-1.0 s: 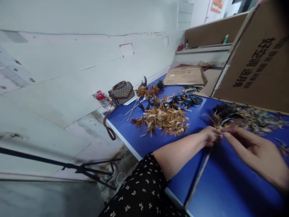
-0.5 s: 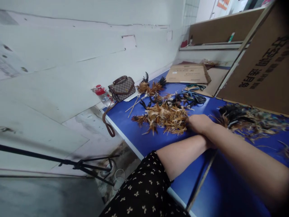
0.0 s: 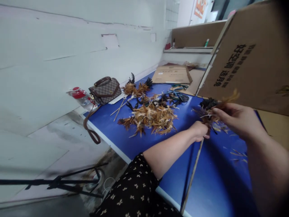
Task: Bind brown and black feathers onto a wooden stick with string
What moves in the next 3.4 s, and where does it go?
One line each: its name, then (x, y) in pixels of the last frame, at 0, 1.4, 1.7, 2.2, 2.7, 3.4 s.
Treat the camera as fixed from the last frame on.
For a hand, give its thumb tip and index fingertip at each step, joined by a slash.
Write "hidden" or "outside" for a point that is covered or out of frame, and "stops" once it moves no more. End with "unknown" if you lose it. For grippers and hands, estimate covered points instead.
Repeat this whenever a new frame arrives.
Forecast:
wooden stick with black and brown feathers: hidden (220, 132) (221, 133) (221, 132) (222, 131) (214, 129)
small tuft of brown feathers: (228, 100) (243, 116) (244, 116) (235, 114) (235, 113) hidden
right hand: (209, 110)/(209, 111) (232, 124)/(227, 123) (231, 121)/(230, 122) (225, 120)/(229, 123) (227, 118)/(230, 123) (232, 126)/(232, 130)

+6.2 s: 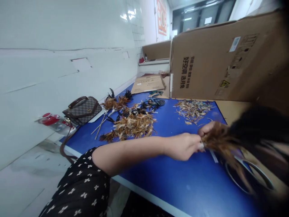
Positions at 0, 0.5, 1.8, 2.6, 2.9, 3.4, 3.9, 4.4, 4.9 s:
wooden stick with black and brown feathers: (202, 145) (187, 132) (183, 134) (180, 138) (181, 142) (177, 138) (177, 138) (178, 138) (179, 137)
left hand: (202, 148)/(198, 152) (189, 134)/(186, 137) (187, 133)/(183, 139) (186, 135)/(182, 142) (186, 138)/(182, 146) (183, 134)/(179, 141) (182, 134)/(180, 140) (184, 140)/(180, 143) (179, 140)/(181, 140)
right hand: (197, 140)/(205, 140) (191, 132)/(193, 140) (184, 137)/(188, 138) (186, 129)/(189, 140) (184, 135)/(193, 146) (181, 135)/(186, 146) (179, 141)/(177, 133) (182, 135)/(180, 132) (179, 136)/(179, 134)

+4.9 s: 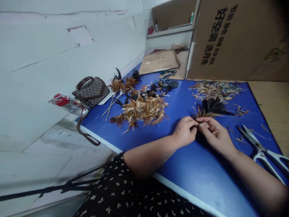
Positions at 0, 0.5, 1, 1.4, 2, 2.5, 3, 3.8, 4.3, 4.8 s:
wooden stick with black and brown feathers: (197, 125) (200, 127) (199, 131) (199, 132) (198, 134) (198, 134) (197, 133) (197, 134) stops
left hand: (195, 128)/(198, 129) (202, 131)/(202, 132) (204, 132)/(200, 129) (204, 133)/(200, 131) (204, 134)/(202, 132) (203, 134)/(202, 132) (200, 134)/(199, 134) (205, 135)/(197, 132) (201, 136)/(197, 134) (200, 134)/(202, 137)
right hand: (198, 125)/(197, 121) (207, 119)/(200, 120) (209, 117)/(204, 121) (208, 119)/(203, 125) (212, 142)/(218, 146) (210, 142)/(218, 147) unknown

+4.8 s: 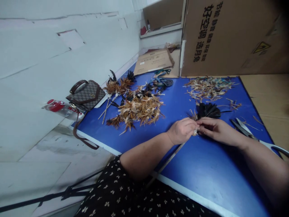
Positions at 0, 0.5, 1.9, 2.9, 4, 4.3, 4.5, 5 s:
left hand: (195, 130)/(197, 132) (189, 126)/(191, 129) (195, 120)/(187, 122) (192, 123)/(185, 123) (187, 126)/(192, 126) (195, 129)/(194, 130) (198, 129)/(192, 128) (195, 126)/(189, 125)
right hand: (197, 129)/(194, 129) (197, 127)/(197, 131) (199, 122)/(202, 128) (198, 123)/(199, 131) (198, 123)/(201, 130) (198, 122)/(201, 130) (198, 122)/(201, 130) (199, 122)/(198, 129)

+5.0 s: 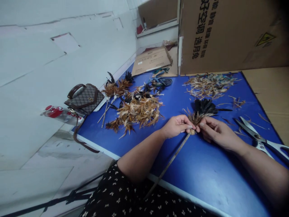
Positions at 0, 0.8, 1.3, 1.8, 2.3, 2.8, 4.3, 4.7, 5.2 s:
left hand: (196, 128)/(190, 126) (199, 135)/(192, 133) (200, 136)/(193, 130) (199, 134)/(190, 130) (199, 134)/(189, 131) (196, 131)/(187, 129) (194, 131)/(194, 134) (193, 131)/(194, 134) (193, 132)/(191, 134)
right hand: (199, 123)/(199, 130) (193, 130)/(194, 133) (195, 131)/(194, 131) (200, 128)/(199, 128) (199, 128)/(197, 130) (202, 135)/(197, 136) (198, 129)/(195, 131) (198, 131)/(197, 133) (199, 131)/(199, 133)

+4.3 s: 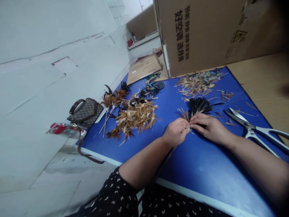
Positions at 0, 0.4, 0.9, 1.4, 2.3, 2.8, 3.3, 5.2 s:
wooden stick with black and brown feathers: (188, 128) (188, 130) (188, 130) (188, 130) (182, 116) (136, 83) (128, 56) (195, 86)
left hand: (188, 128)/(188, 131) (187, 127)/(188, 130) (187, 129)/(185, 131) (186, 131)/(181, 133) (183, 115)/(185, 118) (135, 79)/(140, 84) (129, 58)/(136, 59) (178, 96)/(176, 99)
right hand: (190, 125)/(188, 127) (191, 126)/(191, 129) (191, 127)/(192, 129) (192, 128)/(194, 129) (196, 122)/(193, 115) (196, 122)/(194, 115) (196, 121)/(193, 116) (191, 121)/(191, 123)

